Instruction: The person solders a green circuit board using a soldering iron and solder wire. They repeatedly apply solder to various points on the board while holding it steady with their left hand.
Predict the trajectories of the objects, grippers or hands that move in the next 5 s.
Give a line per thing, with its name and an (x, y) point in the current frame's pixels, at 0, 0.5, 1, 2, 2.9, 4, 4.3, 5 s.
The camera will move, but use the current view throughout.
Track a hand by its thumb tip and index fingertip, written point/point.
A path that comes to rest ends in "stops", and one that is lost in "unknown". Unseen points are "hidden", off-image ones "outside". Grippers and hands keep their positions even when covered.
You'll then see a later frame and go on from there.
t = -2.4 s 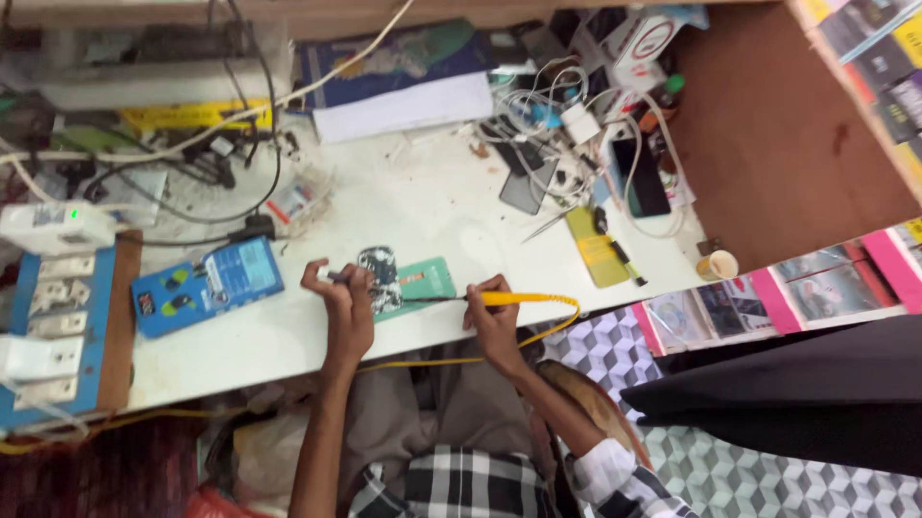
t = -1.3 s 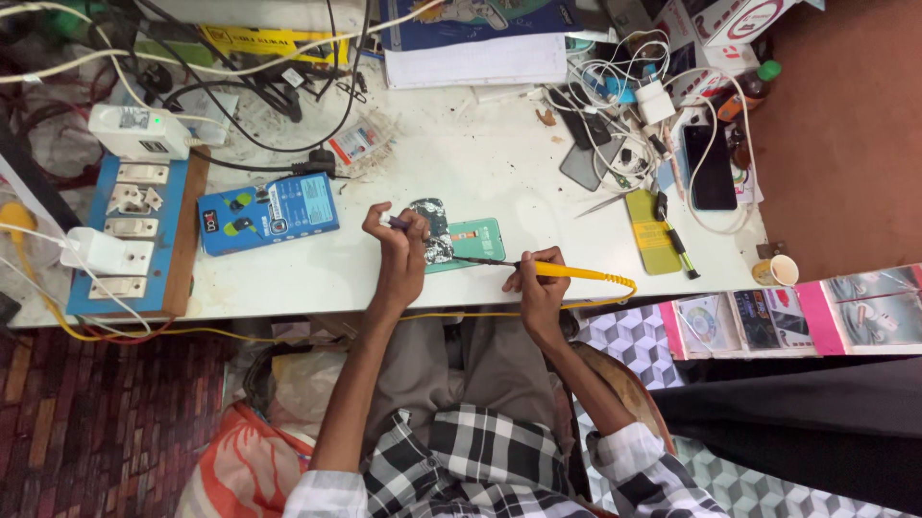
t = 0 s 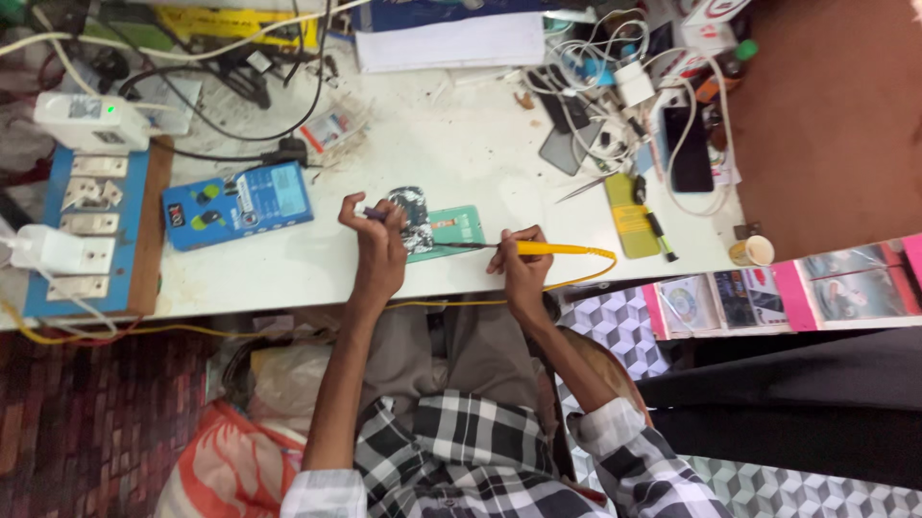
yellow soldering iron: (529, 248) (519, 249) (511, 242) (528, 239) (537, 242) (542, 240) (533, 243) (533, 244)
small purple screwdriver: (376, 216) (381, 214) (383, 208) (387, 203) (393, 204) (381, 201) (383, 201) (388, 206)
dark and silver phone circuit board: (412, 219) (416, 218) (420, 215) (426, 211) (429, 208) (412, 206) (416, 209) (419, 212)
left hand: (394, 211)/(373, 197) (400, 209)/(380, 197) (405, 207)/(383, 194) (408, 198)/(384, 183) (413, 199)/(390, 189) (400, 199)/(377, 186) (403, 198)/(381, 184) (404, 206)/(387, 188)
right hand: (506, 232)/(511, 241) (493, 234)/(505, 244) (485, 229)/(498, 243) (502, 221)/(512, 235) (518, 231)/(523, 234) (526, 221)/(528, 237) (514, 225)/(519, 236) (510, 225)/(516, 238)

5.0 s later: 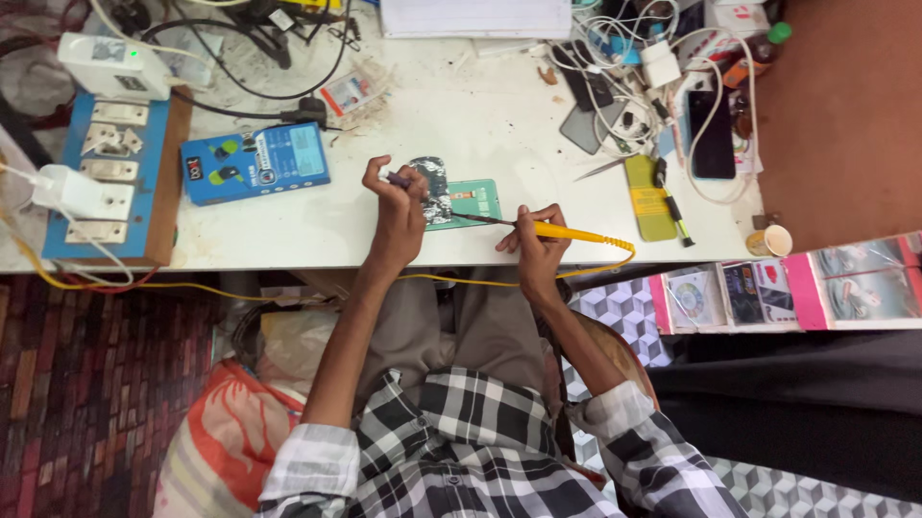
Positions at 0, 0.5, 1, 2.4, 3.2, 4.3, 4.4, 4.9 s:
yellow soldering iron: (546, 230) (550, 232) (551, 232) (573, 221) (527, 207) (545, 214) (543, 215) (533, 216)
dark and silver phone circuit board: (431, 190) (429, 191) (431, 190) (437, 204) (427, 204) stops
left hand: (416, 183)/(400, 163) (418, 184)/(398, 165) (419, 182)/(397, 163) (440, 203)/(398, 167) (401, 216)/(357, 191) (408, 169)/(404, 160) (404, 166)/(401, 156) (410, 171)/(400, 153)
right hand: (524, 209)/(528, 223) (529, 209)/(534, 224) (531, 209)/(535, 224) (552, 201)/(553, 219) (501, 196)/(511, 197) (525, 203)/(531, 201) (526, 198)/(528, 203) (510, 201)/(515, 209)

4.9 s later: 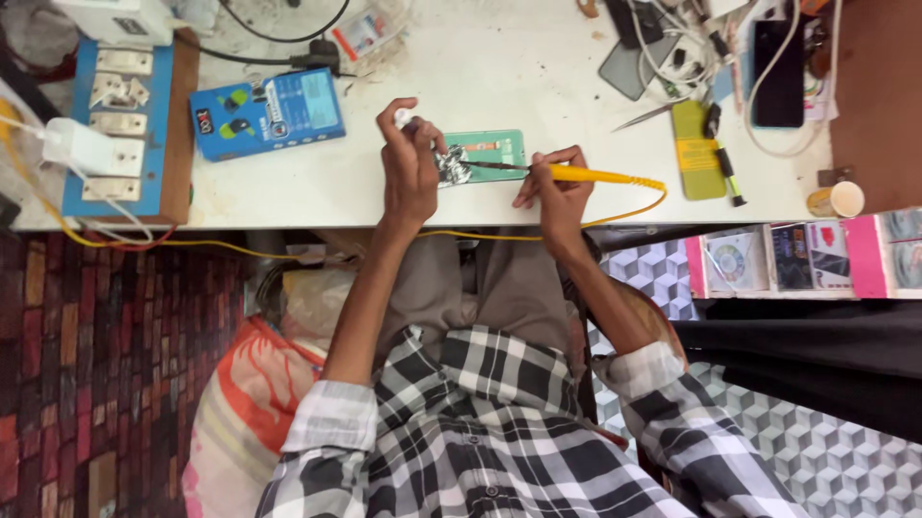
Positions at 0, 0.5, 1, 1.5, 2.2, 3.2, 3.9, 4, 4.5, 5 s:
left hand: (425, 122)/(414, 101) (424, 119)/(412, 100) (405, 121)/(401, 102) (411, 126)/(409, 107) (423, 128)/(418, 99) (422, 116)/(419, 96) (423, 117)/(420, 95) (425, 116)/(423, 95) (426, 117)/(419, 79) (431, 116)/(429, 92)
right hand: (538, 155)/(543, 165) (545, 160)/(550, 163) (557, 158)/(553, 156) (547, 161)/(553, 159) (544, 153)/(550, 159) (531, 162)/(544, 170) (541, 158)/(549, 167) (539, 158)/(548, 166) stops

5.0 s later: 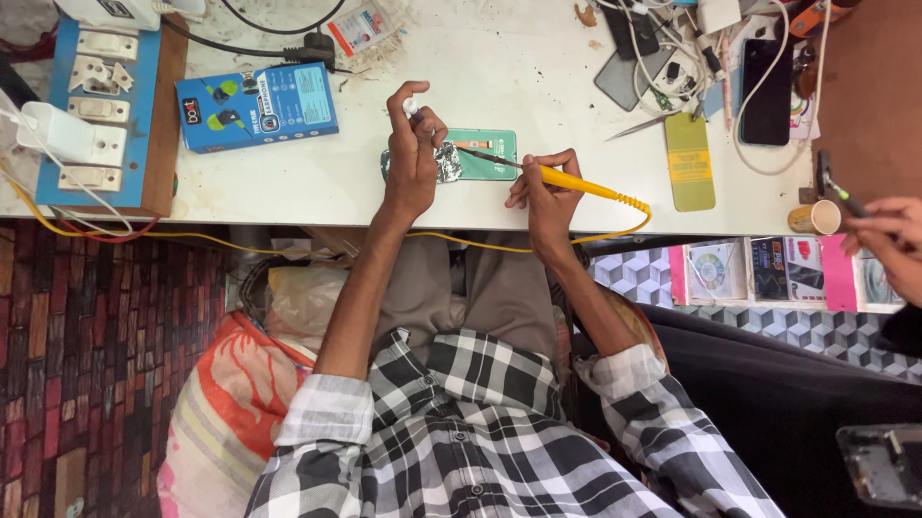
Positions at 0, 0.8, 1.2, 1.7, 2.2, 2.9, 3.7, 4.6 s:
yellow soldering iron: (552, 177) (553, 182) (550, 180) (552, 178) (553, 176) (549, 179) (560, 178) (585, 188)
small purple screwdriver: (416, 117) (412, 116) (415, 121) (417, 122) (414, 123) (413, 123) (403, 121) (398, 120)
left hand: (429, 111)/(427, 87) (424, 113)/(415, 87) (426, 116)/(420, 89) (431, 118)/(424, 93) (426, 116)/(422, 89) (426, 119)/(418, 89) (417, 123)/(402, 84) (415, 123)/(401, 94)
right hand: (529, 155)/(539, 163) (527, 159)/(540, 168) (525, 159)/(538, 168) (527, 156)/(536, 166) (527, 155)/(537, 164) (523, 158)/(536, 166) (539, 156)/(549, 156) (570, 160)/(571, 181)

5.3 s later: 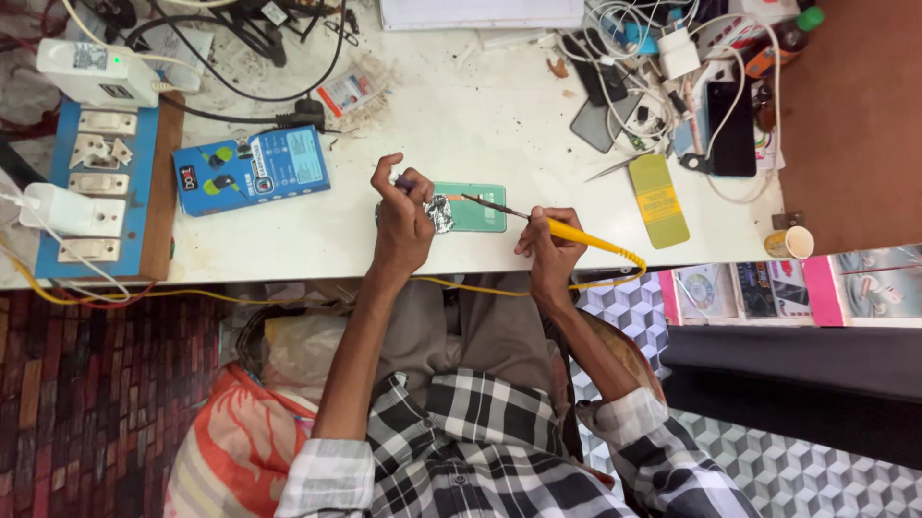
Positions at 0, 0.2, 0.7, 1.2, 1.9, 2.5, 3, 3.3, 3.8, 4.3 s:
yellow soldering iron: (562, 230) (540, 231) (544, 230) stops

